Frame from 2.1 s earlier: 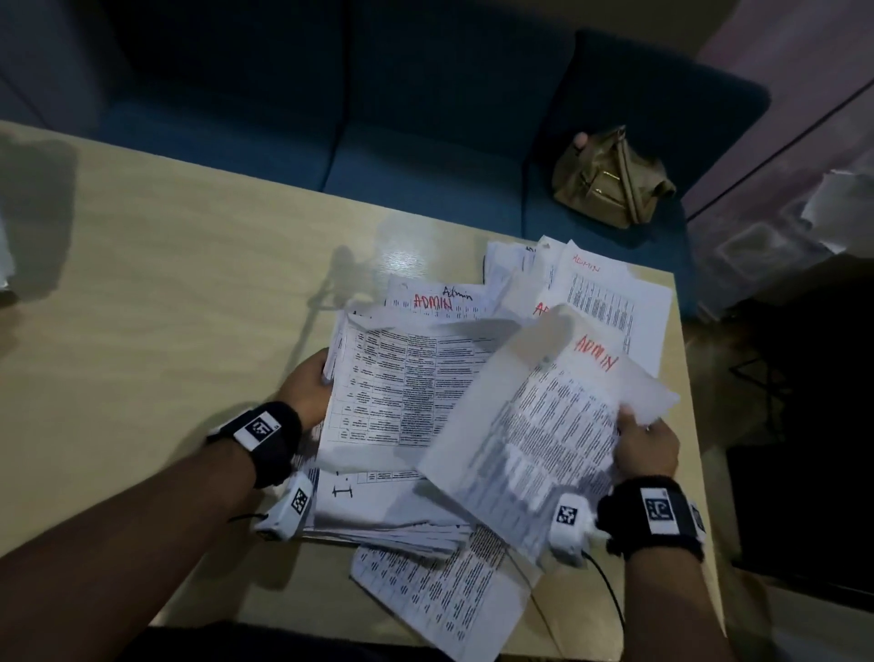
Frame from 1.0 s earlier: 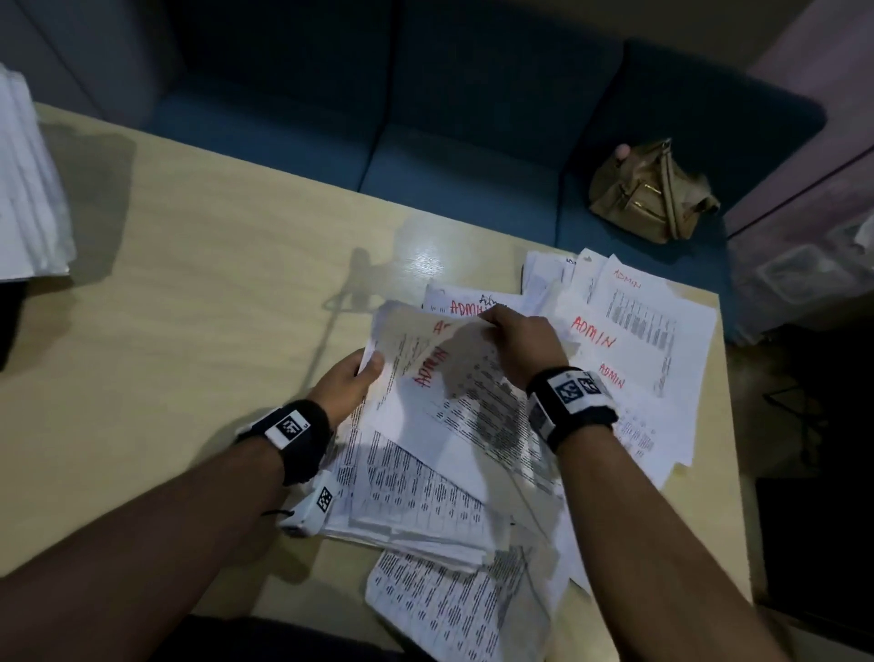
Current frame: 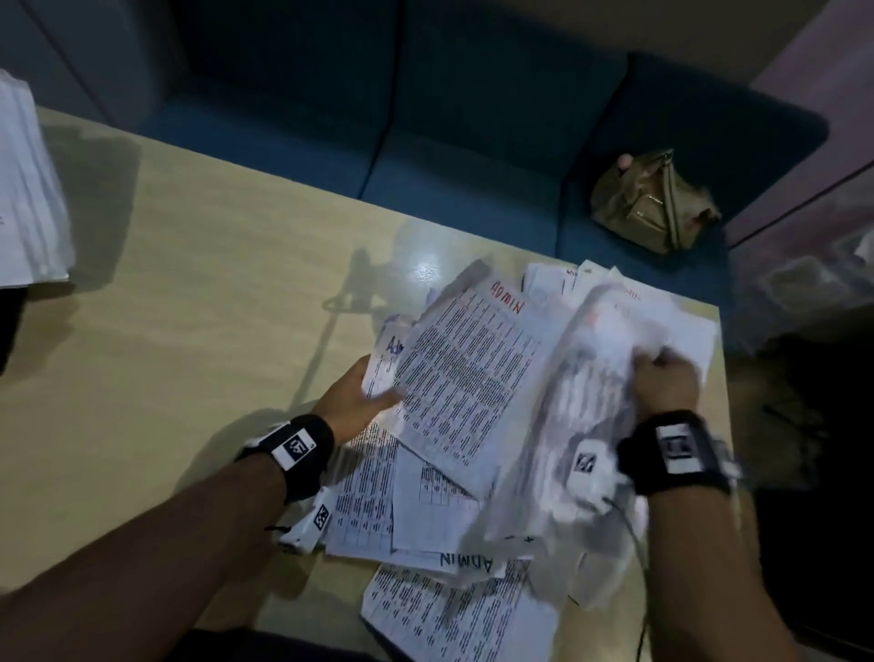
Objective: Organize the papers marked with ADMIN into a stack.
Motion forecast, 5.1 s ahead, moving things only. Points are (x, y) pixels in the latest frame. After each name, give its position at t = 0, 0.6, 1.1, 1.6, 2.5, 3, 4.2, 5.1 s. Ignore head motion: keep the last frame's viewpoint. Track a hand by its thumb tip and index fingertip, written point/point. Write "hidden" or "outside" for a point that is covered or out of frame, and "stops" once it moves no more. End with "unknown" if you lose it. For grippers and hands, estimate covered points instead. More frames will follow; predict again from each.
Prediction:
thick stack of ADMIN papers: (410, 471) (396, 483) (406, 458) (421, 464) (397, 434) (401, 432) (378, 458) (384, 451)
printed sheet with red ADMIN heading: (464, 382) (489, 310) hidden hidden hidden hidden hidden hidden
printed sheet with red ADMIN heading: (580, 423) (463, 422) (484, 451) (428, 457) hidden hidden hidden hidden
ADMIN sheet with dense table: (462, 611) (462, 611) (462, 611) (462, 611) (529, 515) (566, 484) (380, 447) (383, 449)
sheet with small red ADMIN heading: (619, 444) (619, 444) (619, 444) (619, 444) (619, 444) (630, 413) (385, 321) (388, 323)
sheets with large red ADMIN heading: (602, 369) (602, 369) (602, 369) (602, 369) (602, 369) (602, 369) (602, 369) (561, 405)
left hand: (408, 393)/(388, 352) (398, 419)/(390, 358) (396, 372)/(392, 356) (401, 372)/(388, 359) (365, 384)/(350, 353) (367, 387)/(347, 357) (371, 369)/(350, 337) (350, 375)/(346, 367)
right hand: (644, 345)/(636, 363) (529, 368)/(552, 373) (550, 383)/(557, 407) (498, 402)/(506, 386) (581, 466)/(593, 475) (630, 487)/(650, 496) (443, 405)/(481, 378) (602, 432)/(624, 445)

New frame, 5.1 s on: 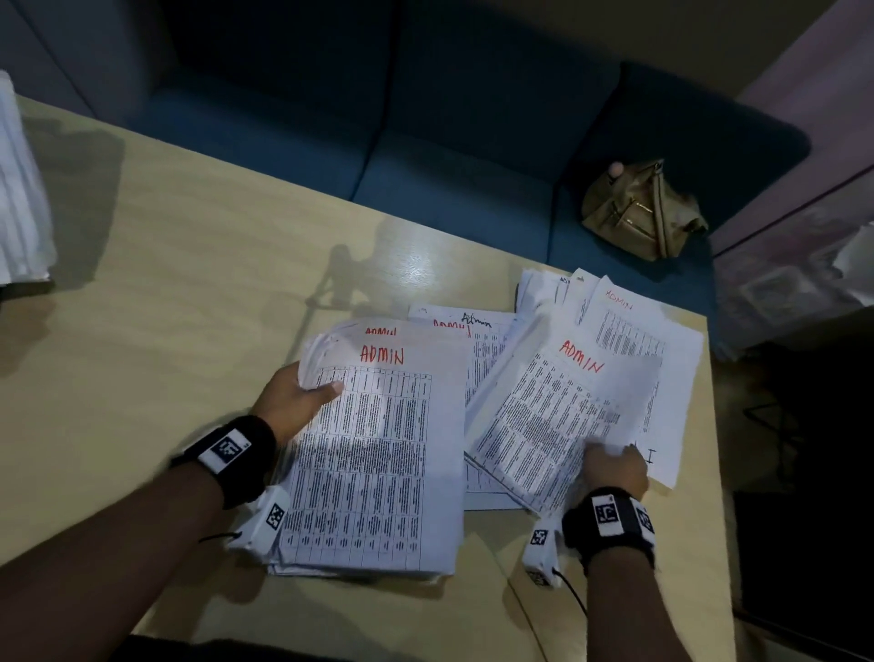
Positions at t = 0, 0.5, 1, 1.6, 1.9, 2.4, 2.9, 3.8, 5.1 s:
thick stack of ADMIN papers: (376, 457) (352, 449) (353, 451) (367, 446) (371, 438) (370, 434) (370, 436) (360, 453) (354, 501)
ADMIN sheet with dense table: (376, 457) (347, 451) hidden hidden hidden hidden hidden hidden hidden
sheet with small red ADMIN heading: (385, 332) (348, 333) hidden hidden hidden hidden hidden hidden hidden
sheets with large red ADMIN heading: (557, 416) (490, 392) (319, 443) (350, 433) (371, 427) (382, 422) (374, 431) hidden hidden
sheet with black and red ADMIN labels: (481, 369) (481, 369) (481, 369) (492, 385) (619, 385) (616, 418) (596, 422) (390, 428) (338, 469)
sheet marked ADMIN and IT: (649, 362) (649, 362) (649, 362) (649, 362) (649, 362) (649, 362) (627, 325) (388, 536) (350, 615)
left hand: (342, 381)/(338, 372) (324, 357)/(316, 357) (334, 379)/(325, 369) (328, 378)/(322, 365) (333, 374)/(321, 357) (338, 373)/(328, 356) (335, 373)/(326, 356) (311, 332)/(311, 342) (362, 400)/(363, 340)
right hand: (593, 440)/(614, 452) (556, 392)/(585, 379) (416, 418)/(445, 388) (545, 385)/(565, 388) (659, 412)/(662, 428) (656, 443)/(659, 453) (628, 455)/(644, 455) (480, 421)/(493, 396) (409, 378)/(411, 353)

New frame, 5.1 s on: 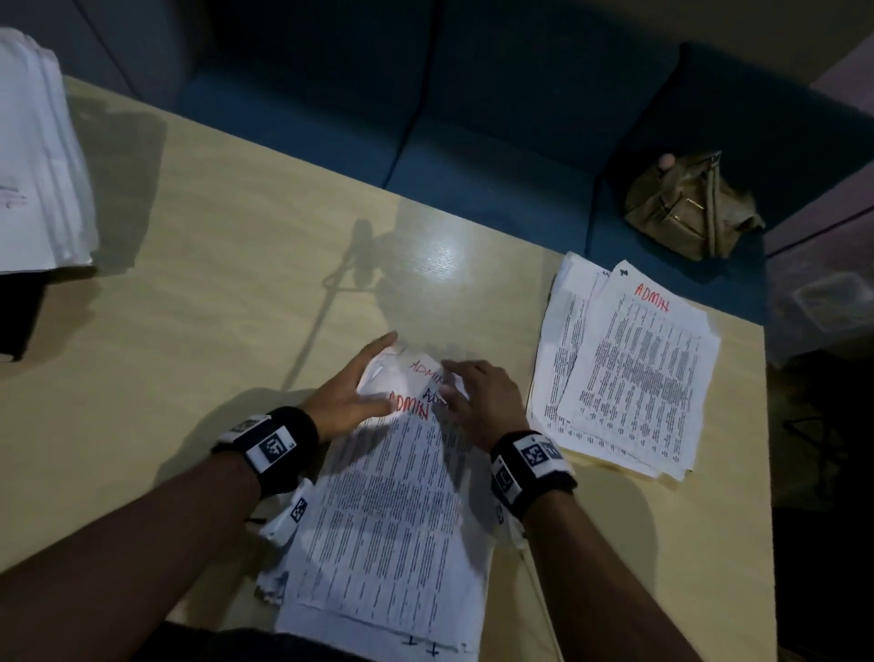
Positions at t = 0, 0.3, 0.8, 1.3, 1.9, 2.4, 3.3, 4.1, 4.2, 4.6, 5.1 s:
thick stack of ADMIN papers: (385, 505) (396, 513) (403, 523) (407, 522) (393, 450) (394, 451) (406, 449) (407, 460) (403, 461) (398, 476) (398, 525)
sheet with black and red ADMIN labels: (393, 505) (403, 513) (414, 515) (420, 514) (399, 433) (401, 433) hidden hidden hidden hidden hidden
sheet marked ADMIN and IT: (389, 642) (396, 643) (405, 652) (418, 653) (407, 554) (406, 554) hidden hidden hidden hidden hidden
small bunch of ADMIN sheets: (628, 369) (628, 369) (628, 369) (627, 362) (596, 358) (583, 347) (423, 444) (411, 460) (406, 461) (401, 478) (401, 525)
left hand: (396, 402)/(400, 340) (407, 397)/(410, 366) (415, 398)/(407, 377) (397, 441)/(391, 402) (358, 373)/(354, 377) (358, 372)/(356, 365) (375, 344)/(342, 322) (397, 351)/(387, 322) (398, 353)/(384, 324) (414, 365)/(406, 334) (396, 407)/(386, 388)
right hand: (445, 381)/(447, 354) (412, 402)/(396, 367) (499, 430)/(529, 411) (644, 409)/(698, 437) (603, 412)/(668, 405) (597, 393)/(611, 397) (467, 438)/(492, 405) (464, 414)/(494, 387) (465, 409)/(494, 397) (483, 382)/(482, 352) (465, 410)/(471, 396)

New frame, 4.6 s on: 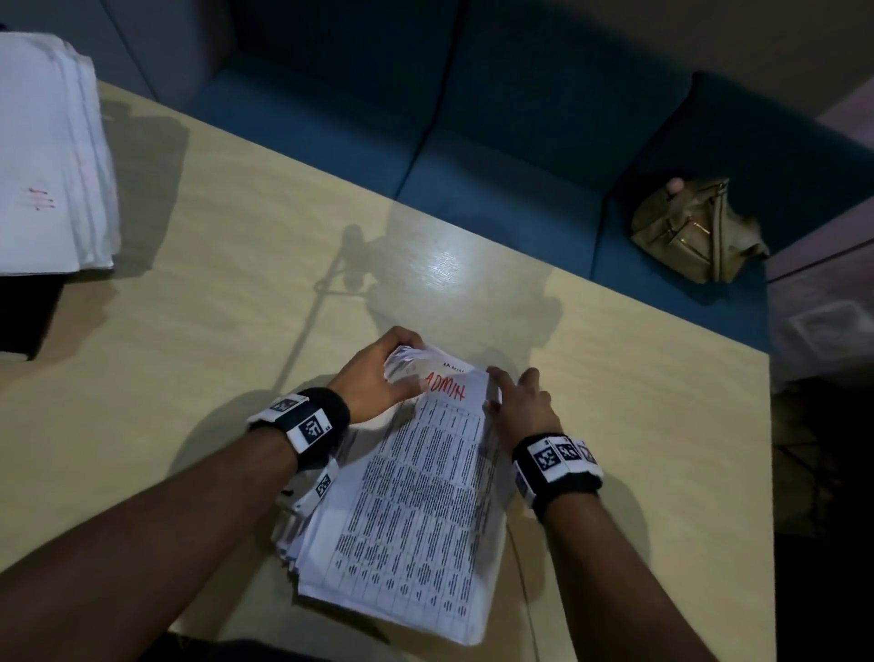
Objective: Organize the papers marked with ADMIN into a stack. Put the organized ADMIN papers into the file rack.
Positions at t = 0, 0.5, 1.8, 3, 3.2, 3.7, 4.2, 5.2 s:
thick stack of ADMIN papers: (407, 491) (406, 542) (441, 382) outside outside hidden outside outside
small bunch of ADMIN sheets: (410, 494) (409, 543) hidden hidden hidden hidden hidden hidden
left hand: (428, 381)/(422, 351) (408, 422)/(399, 403) (366, 366)/(372, 321) outside outside unknown
right hand: (493, 400)/(493, 369) (475, 427)/(481, 413) (521, 378)/(562, 346) (4, 119)/(60, 108) outside outside outside outside

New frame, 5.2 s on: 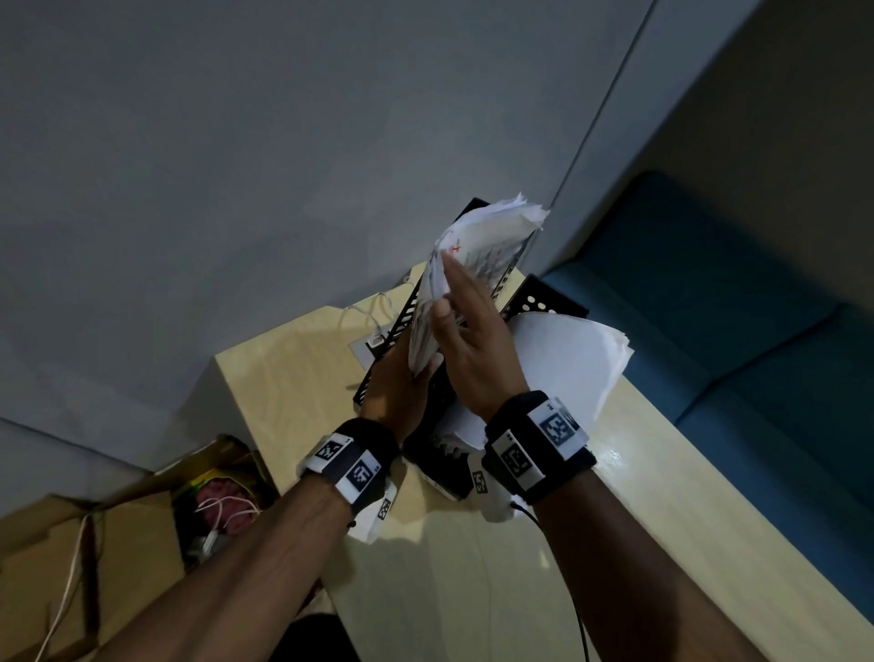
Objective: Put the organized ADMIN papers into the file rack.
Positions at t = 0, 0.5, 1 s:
right hand: (438, 295)/(443, 254) (419, 329)/(416, 276) (467, 340)/(464, 299)

